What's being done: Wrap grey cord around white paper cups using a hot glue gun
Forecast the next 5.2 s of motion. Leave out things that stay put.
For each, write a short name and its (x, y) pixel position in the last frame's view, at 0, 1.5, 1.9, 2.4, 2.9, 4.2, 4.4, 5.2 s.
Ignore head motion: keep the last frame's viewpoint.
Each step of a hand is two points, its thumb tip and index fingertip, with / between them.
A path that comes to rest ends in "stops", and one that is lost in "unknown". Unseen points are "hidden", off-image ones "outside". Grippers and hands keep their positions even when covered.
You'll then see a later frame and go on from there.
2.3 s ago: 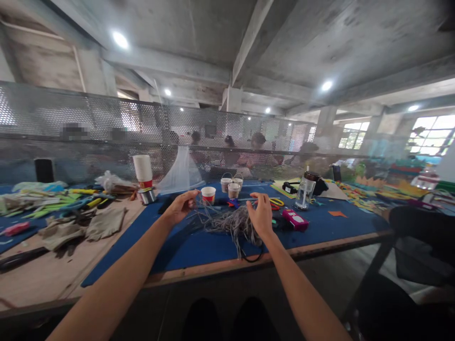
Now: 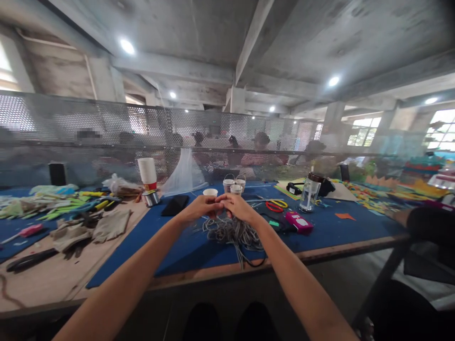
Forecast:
left hand: (224, 208)/(223, 210) (164, 174)/(167, 166) (175, 174)/(173, 166) (193, 204)/(195, 205) (244, 226)/(242, 224) (207, 195)/(209, 197) (214, 202)/(218, 202) (210, 199)/(213, 201)
right hand: (221, 202)/(215, 202) (244, 223)/(240, 217) (236, 219)/(231, 218) (247, 210)/(240, 214) (241, 209)/(239, 215) (243, 212)/(242, 202) (220, 215)/(219, 201) (272, 183)/(274, 182)

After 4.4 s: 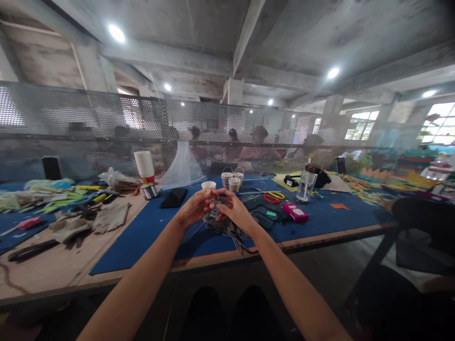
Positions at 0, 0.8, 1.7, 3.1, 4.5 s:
left hand: (212, 192)/(216, 193) (209, 190)/(212, 192) (205, 187)/(209, 185) (205, 189)/(206, 184) (212, 193)/(214, 190)
right hand: (218, 205)/(218, 192) (270, 174)/(271, 173) (263, 172)/(261, 177) (276, 168)/(270, 172) (224, 182)/(218, 184)

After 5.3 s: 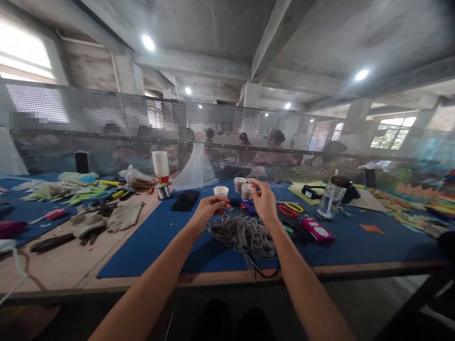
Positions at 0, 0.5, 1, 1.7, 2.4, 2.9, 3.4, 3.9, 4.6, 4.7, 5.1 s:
left hand: (228, 202)/(229, 202) (228, 202)/(228, 201) (232, 204)/(232, 201) (231, 205)/(230, 206) (229, 204)/(227, 206) (229, 203)/(229, 200) (225, 199)/(223, 198) (229, 200)/(225, 199) (223, 198)/(223, 191) (222, 199)/(222, 193) (223, 190)/(222, 190)
right hand: (255, 189)/(250, 184) (238, 189)/(236, 188) (231, 198)/(230, 197) (230, 200)/(230, 200) (232, 198)/(231, 199) (233, 199)/(234, 202) (255, 188)/(253, 191) (229, 201)/(224, 197) (238, 198)/(238, 198) (238, 198)/(238, 198) (240, 193)/(238, 195)

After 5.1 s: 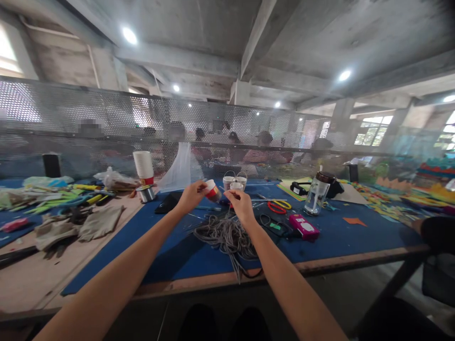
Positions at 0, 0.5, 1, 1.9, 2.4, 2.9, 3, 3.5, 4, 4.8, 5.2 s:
red and white paper cup: (212, 191) (210, 200) (208, 199) (208, 202) (205, 201) (202, 198) stops
blue hot glue gun: (236, 206) (236, 206) (236, 206) (236, 206) (236, 206) (236, 206) (236, 206) (234, 204) (235, 187) (232, 185) (227, 186)
left hand: (210, 190)/(209, 190) (215, 201)/(215, 198) (210, 206)/(211, 198) (213, 210)/(215, 202) (211, 207)/(210, 199) (207, 205)/(206, 197) (207, 205)/(206, 197) (206, 204)/(205, 197) (205, 203)/(204, 196) stops
right hand: (227, 192)/(226, 194) (225, 192)/(222, 194) (228, 192)/(223, 191) (221, 200)/(217, 197) (218, 202)/(215, 200) (237, 193)/(236, 193) (242, 195)/(241, 197) (235, 207)/(241, 207) (239, 192)/(237, 195) (230, 193)/(231, 188) (225, 194)/(222, 191)

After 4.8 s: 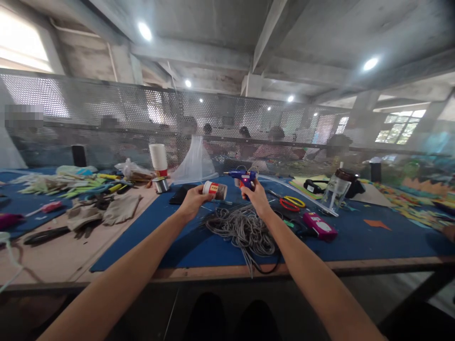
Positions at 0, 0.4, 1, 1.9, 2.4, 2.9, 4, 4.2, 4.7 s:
blue hot glue gun: (244, 179) (240, 180) (232, 193) (230, 194) (230, 195) (230, 195) (231, 193) stops
right hand: (242, 187)/(243, 183) (237, 188)/(234, 185) (227, 198)/(230, 198) (226, 200)/(231, 197) (226, 200)/(232, 198) (226, 201)/(232, 197) (227, 199)/(233, 196) stops

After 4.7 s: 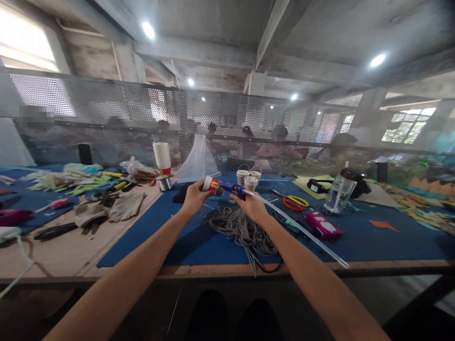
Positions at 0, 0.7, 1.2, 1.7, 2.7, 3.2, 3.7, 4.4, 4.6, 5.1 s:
blue hot glue gun: (236, 191) (235, 191) (240, 183) (246, 184) (247, 197) hidden hidden hidden hidden hidden
right hand: (231, 196)/(238, 193) (231, 197)/(237, 194) (235, 189)/(239, 198) (245, 188)/(247, 196) (215, 201)/(217, 201) (226, 190)/(225, 191) (229, 191)/(228, 192) stops

